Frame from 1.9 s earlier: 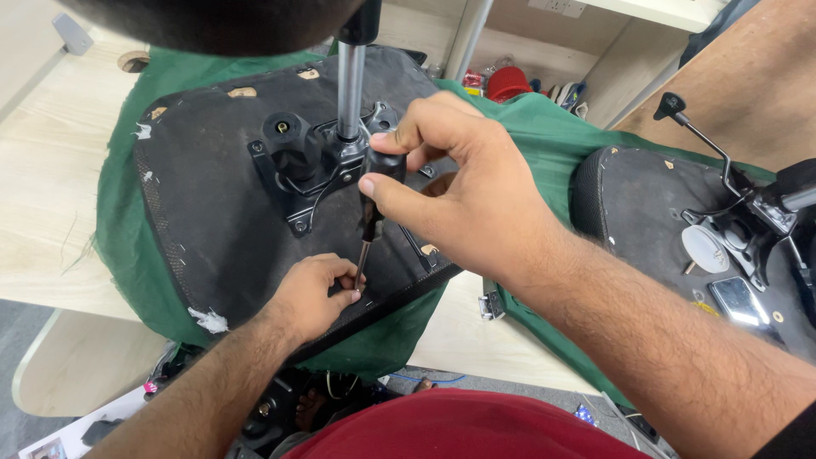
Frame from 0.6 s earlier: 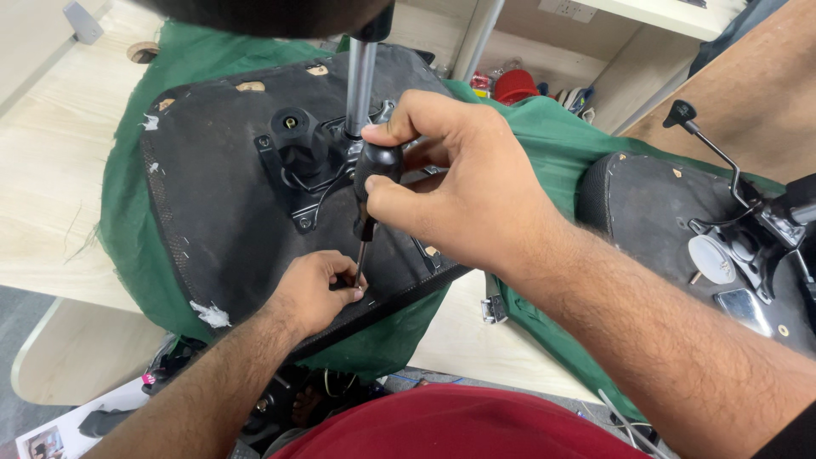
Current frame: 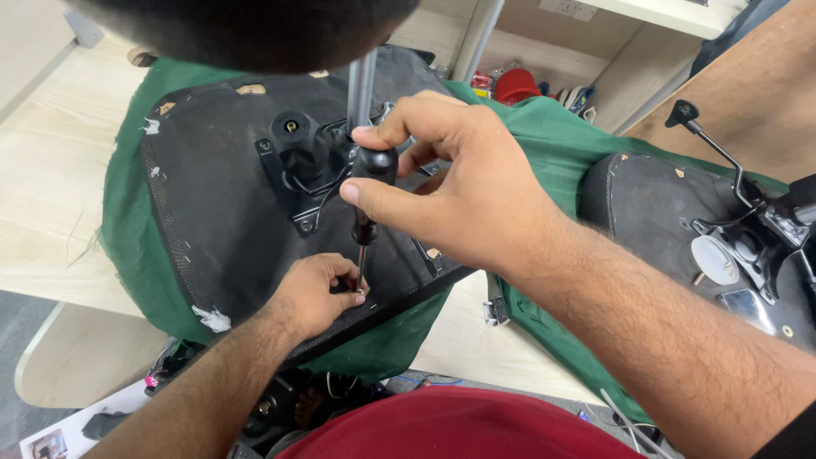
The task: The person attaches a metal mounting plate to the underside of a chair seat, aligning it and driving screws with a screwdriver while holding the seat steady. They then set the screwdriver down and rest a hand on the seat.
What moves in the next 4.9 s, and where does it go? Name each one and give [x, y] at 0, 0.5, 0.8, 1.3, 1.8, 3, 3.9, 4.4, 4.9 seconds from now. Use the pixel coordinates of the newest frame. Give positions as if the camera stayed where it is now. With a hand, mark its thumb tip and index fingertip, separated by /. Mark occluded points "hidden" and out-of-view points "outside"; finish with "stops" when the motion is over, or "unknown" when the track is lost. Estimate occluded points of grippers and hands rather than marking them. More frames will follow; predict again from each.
black-handled screwdriver: [367, 218] [374, 215] [380, 209] [370, 217] [378, 213] [379, 214] [381, 221] [386, 220] [390, 220]
right hand: [362, 198]/[374, 158] [369, 186]/[371, 148] [396, 186]/[400, 123] [372, 193]/[388, 162] [381, 182]/[412, 155] [371, 187]/[399, 162] [374, 205]/[408, 168] [390, 196]/[422, 168] [398, 193]/[418, 168]

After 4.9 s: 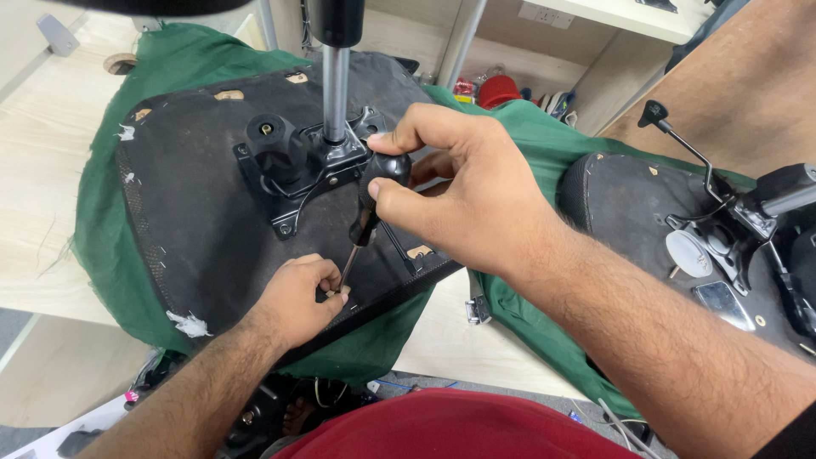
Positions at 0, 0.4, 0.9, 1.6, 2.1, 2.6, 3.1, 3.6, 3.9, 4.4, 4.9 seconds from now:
black-handled screwdriver: [367, 221] [359, 225] [356, 225] [351, 225] [353, 221] [351, 218] stops
right hand: [374, 193]/[395, 168] [364, 207]/[358, 165] [356, 204]/[359, 164] [350, 214]/[386, 174] [355, 205]/[388, 171] [352, 198]/[388, 164] [352, 188]/[384, 158] [351, 191]/[377, 158] [346, 193]/[373, 162] [333, 195]/[341, 157] [347, 192]/[373, 150]

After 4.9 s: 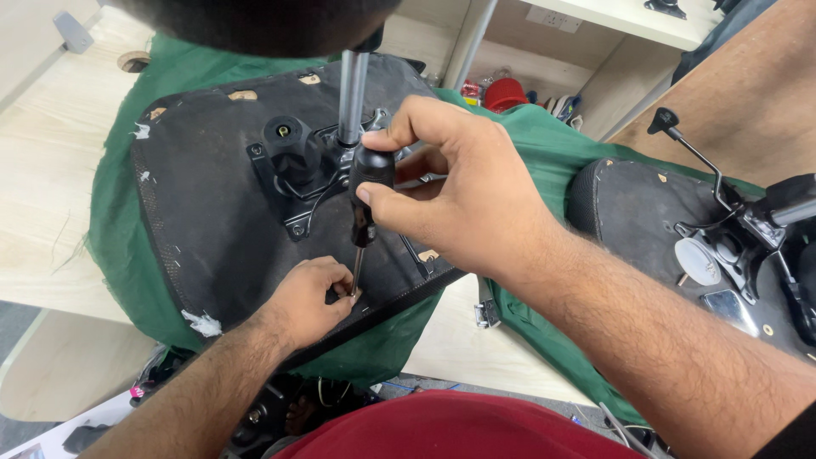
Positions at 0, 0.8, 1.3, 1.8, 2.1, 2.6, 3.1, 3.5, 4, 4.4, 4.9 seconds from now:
black-handled screwdriver: [365, 219] [367, 225] [366, 221] [369, 220] [368, 218] [369, 220] [370, 224] [373, 221] [377, 219] [377, 225] [387, 221]
right hand: [364, 197]/[391, 156] [365, 202]/[391, 172] [377, 196]/[373, 161] [372, 188]/[369, 152] [383, 182]/[390, 150] [378, 188]/[377, 151] [365, 192]/[371, 158] [383, 189]/[375, 151] [395, 190]/[391, 150] [394, 199]/[399, 169] [398, 198]/[398, 159]

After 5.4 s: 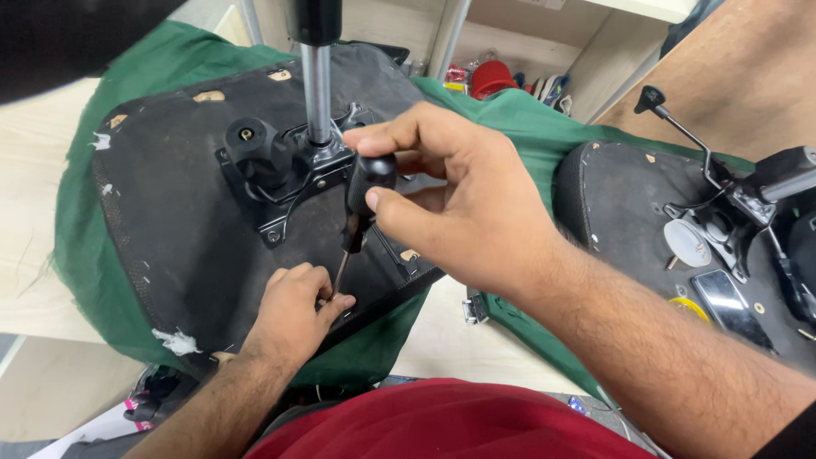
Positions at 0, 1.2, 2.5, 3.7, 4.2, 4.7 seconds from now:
black-handled screwdriver: [357, 223] [336, 242] [349, 237] [450, 252] [433, 239] [425, 231]
left hand: [351, 301]/[326, 300] [327, 312]/[332, 300] [335, 304]/[324, 297] [357, 299]/[348, 261] [338, 297]/[342, 282] [341, 296]/[323, 288]
right hand: [377, 203]/[368, 159] [365, 217]/[353, 169] [384, 200]/[366, 158] [485, 300]/[492, 277] [459, 290]/[466, 267] [456, 297]/[453, 255]

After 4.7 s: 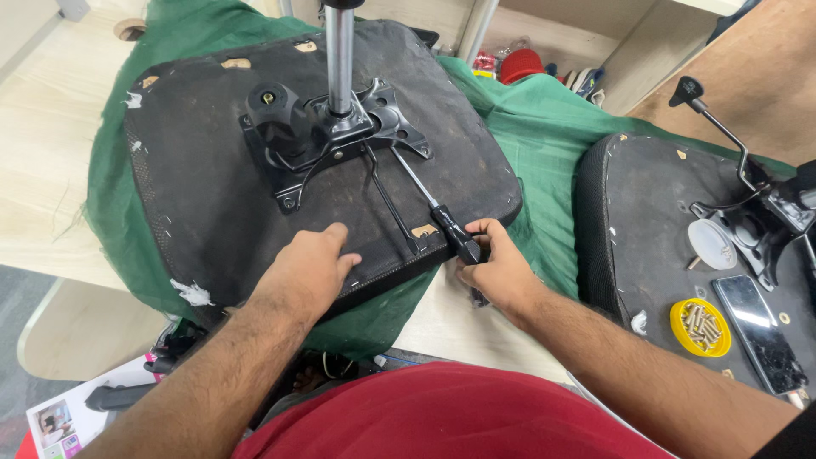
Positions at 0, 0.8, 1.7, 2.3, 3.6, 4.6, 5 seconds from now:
left hand: [349, 265]/[333, 257] [340, 273]/[356, 261] [335, 273]/[361, 238] [338, 267]/[355, 248] [339, 261]/[354, 250] [340, 270]/[351, 261] [354, 259]/[338, 248]
right hand: [463, 276]/[463, 235] [468, 279]/[475, 233] [475, 285]/[478, 241] [474, 284]/[476, 246] [473, 284]/[476, 250] stops

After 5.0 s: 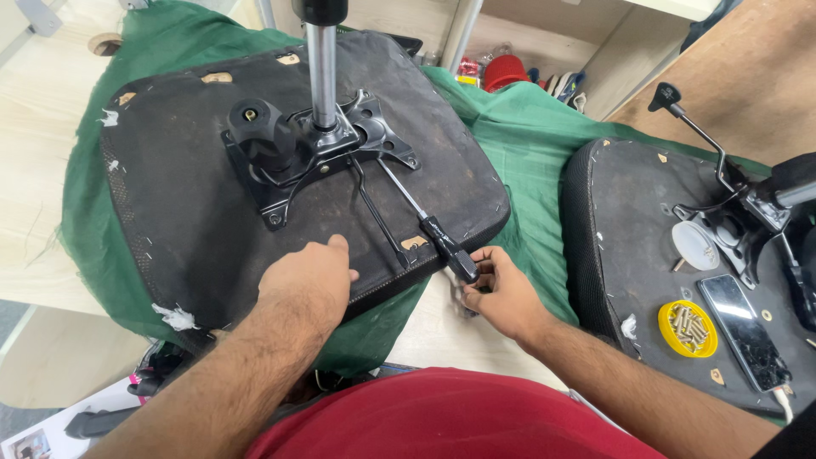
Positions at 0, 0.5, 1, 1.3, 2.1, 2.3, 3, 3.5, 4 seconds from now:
left hand: [344, 278]/[327, 266] [353, 275]/[324, 259] [340, 291]/[359, 256] [358, 280]/[340, 258] [331, 306]/[333, 294] [330, 301]/[330, 292] [334, 301]/[349, 273] [336, 298]/[340, 289] [331, 307]/[334, 298]

